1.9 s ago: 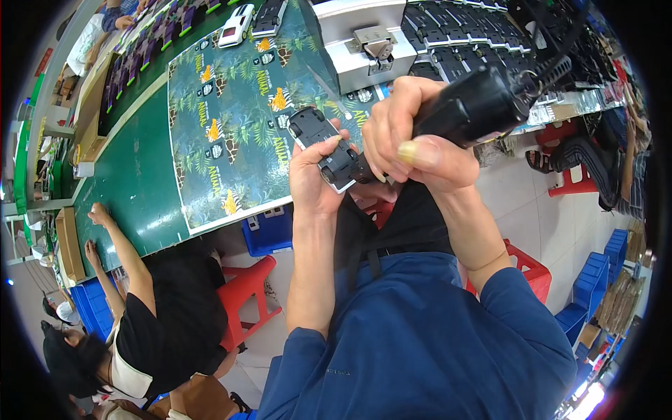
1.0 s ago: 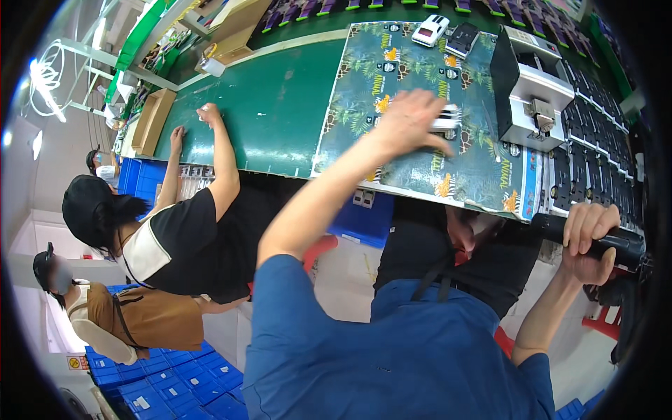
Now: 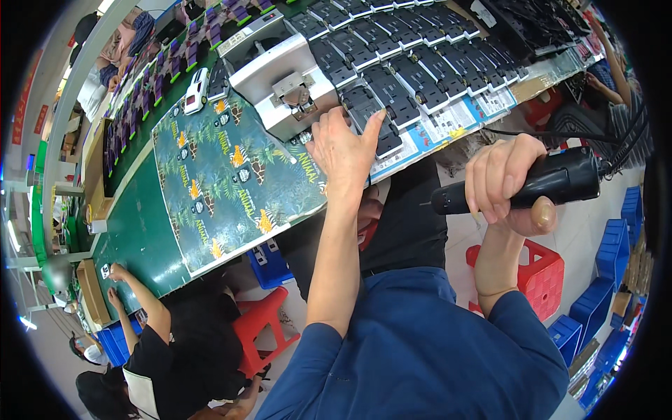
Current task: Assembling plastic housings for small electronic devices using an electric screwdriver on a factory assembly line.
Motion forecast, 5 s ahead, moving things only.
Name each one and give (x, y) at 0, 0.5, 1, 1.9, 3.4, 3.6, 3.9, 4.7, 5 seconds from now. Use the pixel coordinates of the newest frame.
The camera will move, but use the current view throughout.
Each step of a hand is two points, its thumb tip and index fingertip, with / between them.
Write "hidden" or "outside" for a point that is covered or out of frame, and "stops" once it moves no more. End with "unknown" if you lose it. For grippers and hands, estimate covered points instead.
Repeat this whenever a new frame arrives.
black electric screwdriver: (525, 184) (471, 97) (277, 51) (295, 133) (274, 48) (306, 98) (321, 155) (310, 176) (304, 175)
white toy car with black chassis: (372, 120) (311, 175) (289, 187) (297, 193) (279, 189) (282, 185) (280, 186) (278, 186) (266, 186)
left hand: (381, 120)/(344, 116) (305, 159)/(300, 148) (285, 172)/(290, 163) (309, 177)/(303, 164) (294, 191)/(273, 163) (296, 185)/(276, 161) (294, 184)/(275, 162) (289, 187)/(277, 160) (258, 169)/(272, 156)
right hand: (549, 215)/(517, 183) (520, 82)/(458, 69) (222, 56)/(246, 67) (244, 160)/(263, 152) (219, 64)/(245, 62) (280, 82)/(281, 94) (318, 158)/(302, 162) (296, 222)/(296, 193) (319, 206)/(299, 179)

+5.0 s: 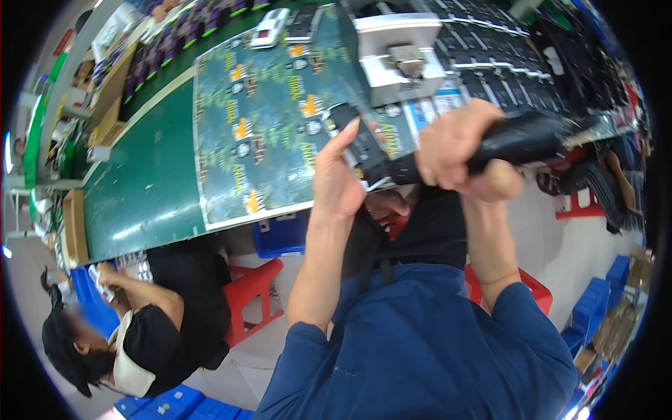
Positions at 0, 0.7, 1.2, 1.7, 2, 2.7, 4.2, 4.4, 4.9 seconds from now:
black electric screwdriver: (488, 147) (543, 172) (556, 209) (544, 168) (551, 134) (572, 114) (487, 86) (477, 87) (414, 99)
white toy car with black chassis: (357, 145) (151, 159) hidden hidden hidden hidden (101, 264) stops
white toy car with black chassis: hidden hidden hidden hidden (340, 157) (358, 167) (380, 165) (379, 167) (373, 190)
left hand: (352, 125)/(363, 117) (225, 153)/(195, 128) (467, 104)/(437, 78) (450, 116)/(434, 107) (327, 130)/(342, 123) (353, 139)/(358, 138) (393, 147)/(387, 134) (395, 149)/(387, 137) (374, 154)/(366, 139)
right hand: (506, 180)/(468, 149) (569, 202)/(542, 175) (526, 242)/(527, 217) (535, 225)/(530, 174) (545, 162)/(528, 166) (561, 117)/(540, 104) (430, 77)/(429, 83) (397, 90)/(414, 89) (359, 138)/(397, 122)

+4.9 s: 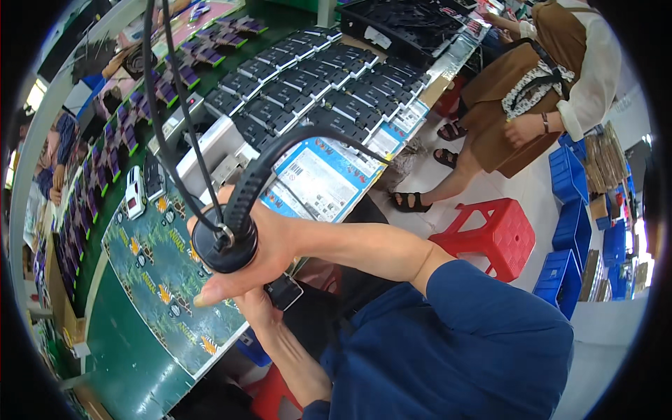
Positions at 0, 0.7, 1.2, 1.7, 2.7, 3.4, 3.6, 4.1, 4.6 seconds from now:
black electric screwdriver: (225, 239) (250, 123) (254, 182) (286, 255) (290, 271) (342, 243) (328, 251) (344, 239) (378, 217)
white toy car with black chassis: (279, 288) (210, 323) (202, 331) (204, 337) (198, 344) (187, 364) (173, 374) (144, 356) (115, 396)
left hand: (259, 261)/(247, 252) (264, 280)/(233, 256) (257, 273)/(228, 254) (240, 264)/(231, 253) (222, 261)/(230, 248) (186, 289)/(223, 251) (180, 303)/(218, 253) (201, 314)/(160, 287) (249, 273)/(229, 266)
right hand: (206, 304)/(226, 266) (205, 145)/(212, 148) (218, 178)/(220, 193) (258, 292)/(263, 275) (279, 318)/(273, 290) (373, 240)/(335, 237) (355, 253)/(322, 247) (371, 231)/(341, 222) (410, 226)/(373, 216)

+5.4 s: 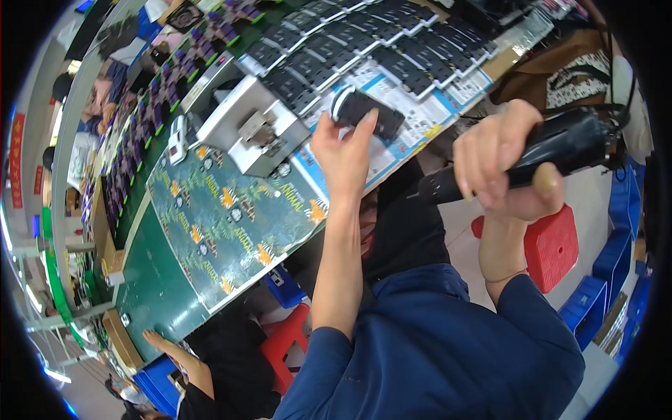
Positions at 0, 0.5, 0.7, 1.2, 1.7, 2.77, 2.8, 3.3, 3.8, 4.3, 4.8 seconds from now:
black electric screwdriver: (525, 152) (262, 101) (246, 105) (240, 174) (267, 173) (253, 104) (251, 103) (262, 183) (275, 208) (282, 219) (328, 218)
white toy car with black chassis: (368, 113) (278, 225) (277, 224) (281, 225) (288, 227) (284, 218) (285, 218) (285, 211) (289, 210) (292, 208) (267, 178)
left hand: (371, 115)/(357, 106) (269, 206)/(273, 199) (273, 204)/(275, 197) (287, 201)/(283, 192) (293, 204)/(283, 185) (284, 224)/(264, 193) (287, 223)/(265, 192) (286, 214)/(266, 195) (280, 212)/(268, 195) (271, 205)/(268, 194) (289, 211)/(238, 174)
right hand: (563, 182)/(512, 152) (207, 114)/(224, 106) (194, 127)/(210, 119) (210, 178)/(221, 180) (227, 214)/(244, 196) (202, 100)/(222, 98) (200, 106)/(220, 104) (245, 173)/(246, 186) (254, 245)/(262, 226) (267, 255)/(271, 227) (364, 236)/(328, 205)

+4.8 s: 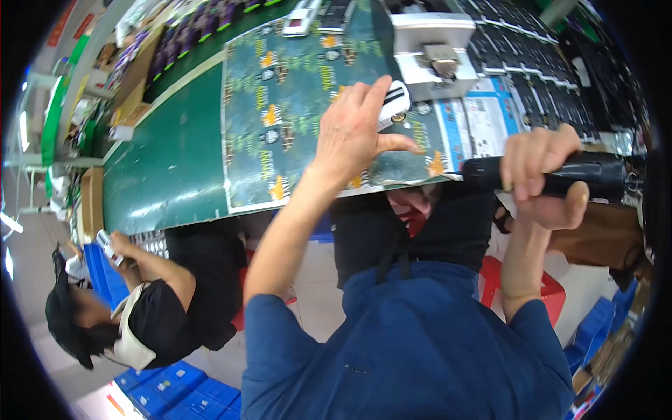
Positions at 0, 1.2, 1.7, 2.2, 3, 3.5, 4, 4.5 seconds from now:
black electric screwdriver: (551, 174) (621, 210) (598, 215) (585, 156) (495, 23) (534, 95) (515, 106) (536, 104)
white toy car with black chassis: (386, 105) (106, 178) stops
white toy car with black chassis: (565, 108) (565, 108) (520, 109) (409, 140) (417, 149) (425, 154) stops
left hand: (413, 147)/(386, 80) (575, 175)/(571, 170) (519, 107)/(498, 83) (414, 124)/(408, 118) (423, 133)/(422, 126) (432, 136)/(431, 125) (436, 138)/(432, 125) (430, 137)/(426, 126)
right hand: (585, 200)/(552, 165) (630, 245)/(621, 208) (621, 229)/(609, 207) (608, 157)/(600, 146) outside/(440, 7) (493, 74)/(489, 83) (443, 105)/(455, 104) (499, 91)/(493, 93)

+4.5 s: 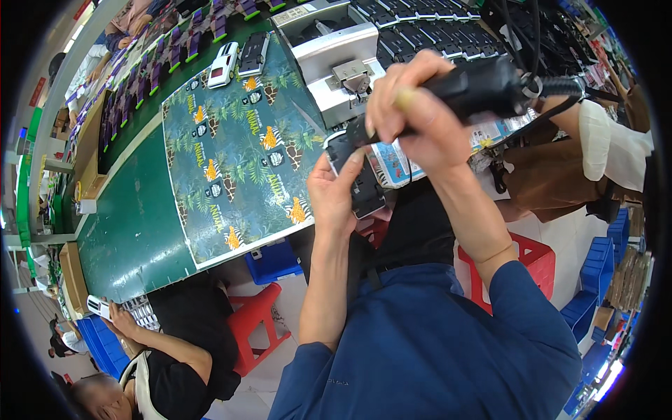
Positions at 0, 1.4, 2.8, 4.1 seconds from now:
black electric screwdriver: (446, 97) (446, 147) (493, 176) (543, 167)
white toy car with black chassis: (355, 173) (338, 171) (321, 189) (123, 241)
left hand: (361, 155)/(356, 144) (346, 165)/(325, 143) (260, 170)/(322, 140) (423, 138)/(411, 122)
right hand: (400, 98)/(397, 101) (394, 159)/(398, 158) (536, 197)/(486, 165) (537, 179)/(522, 169)

